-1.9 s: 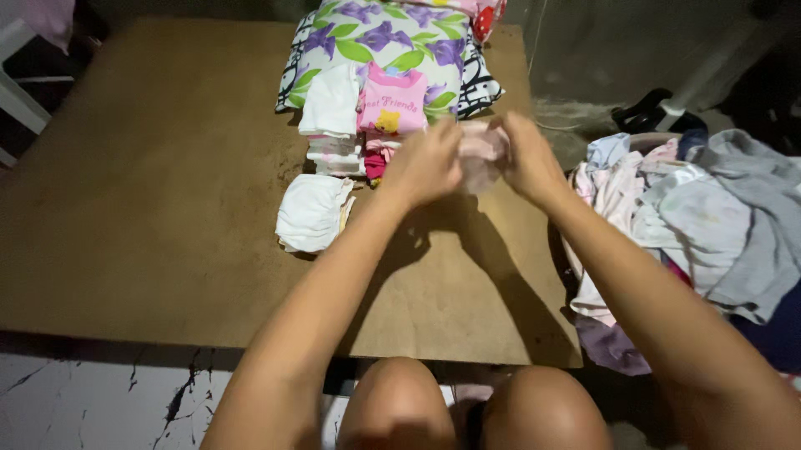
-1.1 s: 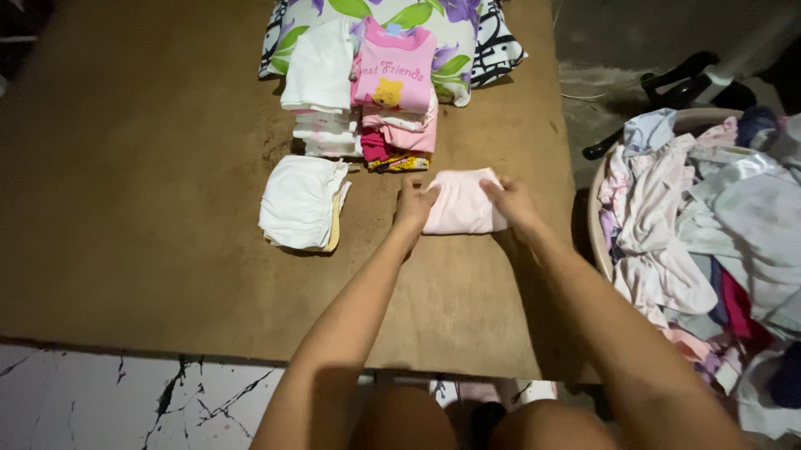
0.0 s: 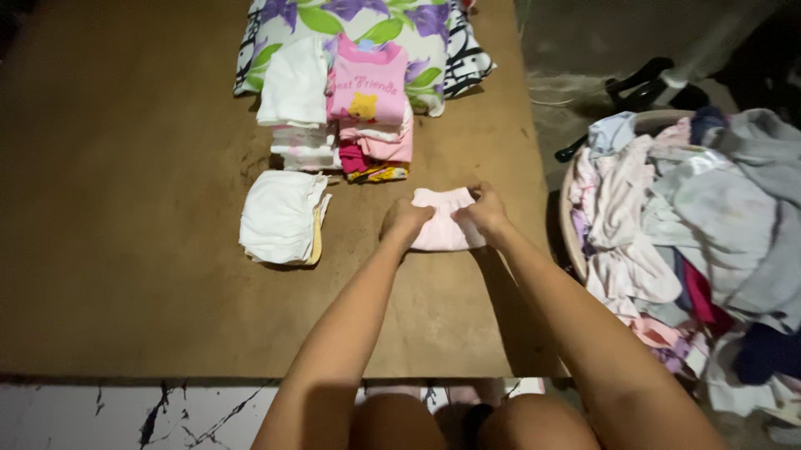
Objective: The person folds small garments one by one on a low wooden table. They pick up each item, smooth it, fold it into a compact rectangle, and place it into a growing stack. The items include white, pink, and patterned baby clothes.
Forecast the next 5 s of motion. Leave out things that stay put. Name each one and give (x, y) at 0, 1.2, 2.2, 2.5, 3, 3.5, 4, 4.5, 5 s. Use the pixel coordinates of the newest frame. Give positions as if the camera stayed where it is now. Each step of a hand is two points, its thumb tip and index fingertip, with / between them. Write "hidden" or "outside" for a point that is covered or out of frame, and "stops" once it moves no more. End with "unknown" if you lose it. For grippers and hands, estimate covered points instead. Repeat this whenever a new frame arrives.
pale pink baby shorts: (444, 220) (304, 162) (290, 209) stops
light gray patterned baby pants: (772, 206) (772, 206) (772, 206) (772, 206) (758, 202) outside (579, 97) (465, 210) (460, 196)
left hand: (433, 213)/(417, 212) (289, 176)/(269, 115) (364, 147)/(356, 123) (627, 74)/(611, 53) (792, 127)/(779, 120) outside outside (446, 166)/(440, 148) (426, 153)/(440, 148)
right hand: (454, 214)/(466, 189) (322, 149)/(327, 112) (363, 174)/(361, 139) (603, 85)/(586, 88) (783, 166)/outside outside (632, 57)/(619, 41) (479, 168)/(473, 159) (490, 167)/(471, 158)

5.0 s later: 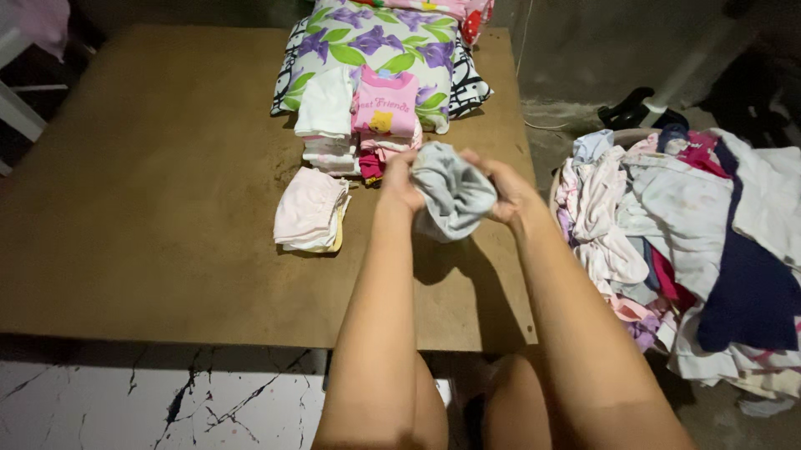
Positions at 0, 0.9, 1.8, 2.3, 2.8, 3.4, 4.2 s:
light gray patterned baby pants: (451, 191) (452, 191) (460, 190) (462, 173) (466, 181) (453, 175) (447, 179)
left hand: (421, 153)/(432, 149) (445, 185)/(443, 173) (439, 167)/(452, 164) (445, 173)/(429, 148) (440, 164)/(453, 156) (460, 181)/(464, 169) (439, 172)/(440, 160)
right hand: (472, 162)/(458, 156) (480, 168)/(472, 169) (479, 161)/(466, 155) (470, 169)/(475, 149) (486, 150)/(466, 150) (500, 139)/(493, 146) (483, 143)/(499, 146)

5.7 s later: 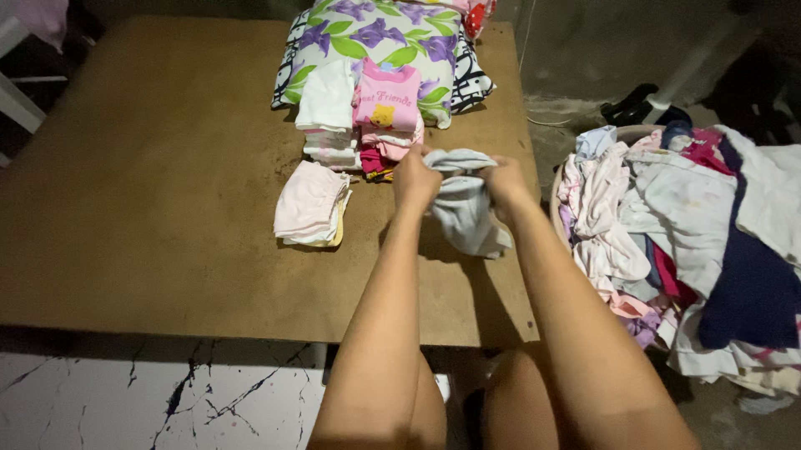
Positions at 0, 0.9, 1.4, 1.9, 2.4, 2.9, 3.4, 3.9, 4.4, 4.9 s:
light gray patterned baby pants: (466, 200) (462, 195) (460, 199) (449, 176) (452, 183) (485, 152) (482, 137) (497, 104) (501, 144) (502, 154)
left hand: (446, 176)/(441, 163) (442, 166)/(451, 163) (463, 164)/(471, 160) (392, 149)/(397, 141) (491, 111)/(477, 105) (451, 109)/(461, 106) (437, 103)/(433, 99) (441, 78)/(459, 64) (459, 120)/(531, 109) (502, 116)/(558, 89)
right hand: (478, 171)/(470, 164) (489, 155)/(472, 153) (482, 146)/(478, 154) (572, 163)/(565, 161) (489, 123)/(492, 105) (524, 136)/(529, 140) (539, 127)/(543, 111) (557, 73)/(559, 60) (566, 74)/(571, 56) (580, 61)/(578, 40)

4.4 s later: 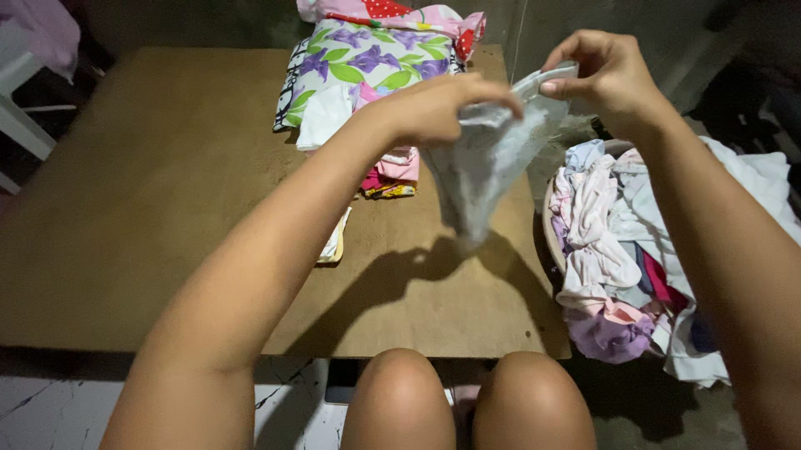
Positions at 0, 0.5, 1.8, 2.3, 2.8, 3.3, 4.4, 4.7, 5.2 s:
light gray patterned baby pants: (486, 156) (488, 167) (429, 232) (434, 229) (432, 235) (432, 236) (433, 233) (434, 233) (419, 236)
left hand: (444, 135)/(511, 123) (485, 131)/(537, 104) (383, 251)/(374, 252) (368, 235)/(362, 238) (374, 271)/(393, 240) (387, 250)/(373, 220) (431, 249)/(422, 216) (443, 245)/(429, 213) (466, 239)/(461, 225)
right hand: (544, 90)/(548, 73) (557, 77)/(555, 58) (497, 225)/(507, 215) (507, 210)/(509, 212) (498, 219)/(505, 197) (498, 239)/(496, 203) (496, 214)/(497, 202) (481, 222)/(503, 204) (475, 216)/(485, 208)

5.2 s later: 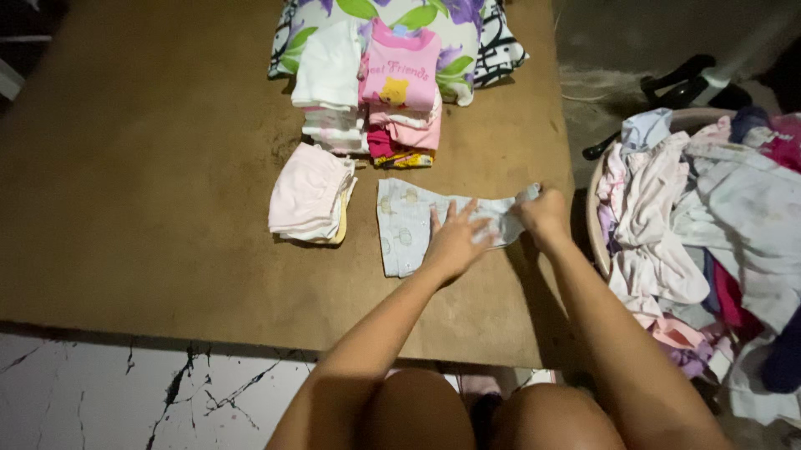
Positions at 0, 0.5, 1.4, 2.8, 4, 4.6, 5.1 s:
light gray patterned baby pants: (441, 225) (432, 227) (405, 225) (392, 172) (312, 177) (312, 191) (312, 191)
left hand: (498, 238)/(492, 218) (447, 232)/(429, 216) (400, 215)/(404, 207) (372, 185)/(365, 164) (291, 175)/(262, 157) (373, 177)/(358, 128) (696, 150)/(709, 96)
right hand: (508, 205)/(521, 197) (478, 206)/(490, 207) (417, 225)/(414, 211) (392, 162)/(381, 161) (320, 179)/(337, 146) (377, 166)/(378, 136) (704, 122)/(696, 115)

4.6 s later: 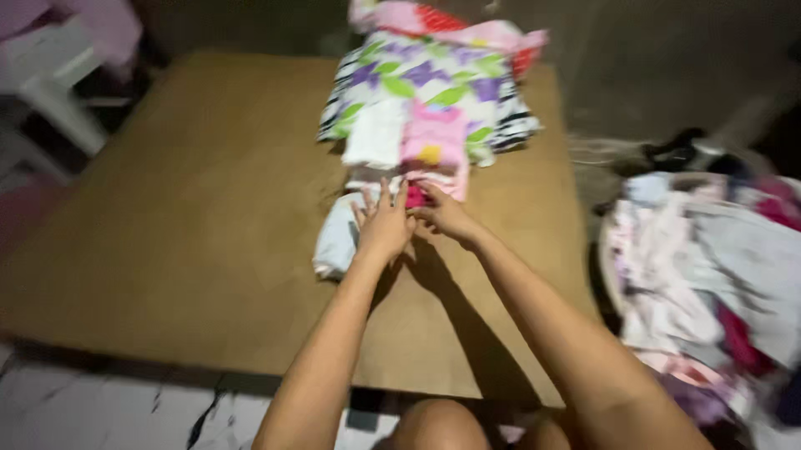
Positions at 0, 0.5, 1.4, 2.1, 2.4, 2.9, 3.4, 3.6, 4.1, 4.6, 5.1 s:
pink and white patterned baby pants: (655, 275) (655, 275) (736, 219) (520, 227) (517, 232) (512, 232) (528, 228) (520, 235) (523, 229) stops
left hand: (416, 220)/(405, 179) (698, 205)/(704, 160) (744, 147)/(705, 145) (551, 207)/(543, 193) (498, 206)/(493, 204) (509, 202)/(505, 168) (496, 197)/(497, 176) (505, 221)/(494, 193) (506, 207)/(507, 189) (494, 206)/(505, 195) (503, 219)/(511, 213)
right hand: (417, 211)/(417, 186) (702, 182)/(695, 176) (794, 142)/(778, 153) (546, 182)/(539, 182) (538, 192)/(529, 195) (522, 219)/(518, 214) (551, 205)/(536, 202) (534, 214)/(534, 211) (525, 226)/(522, 218) (537, 212)/(526, 197) (544, 205)/(532, 196)

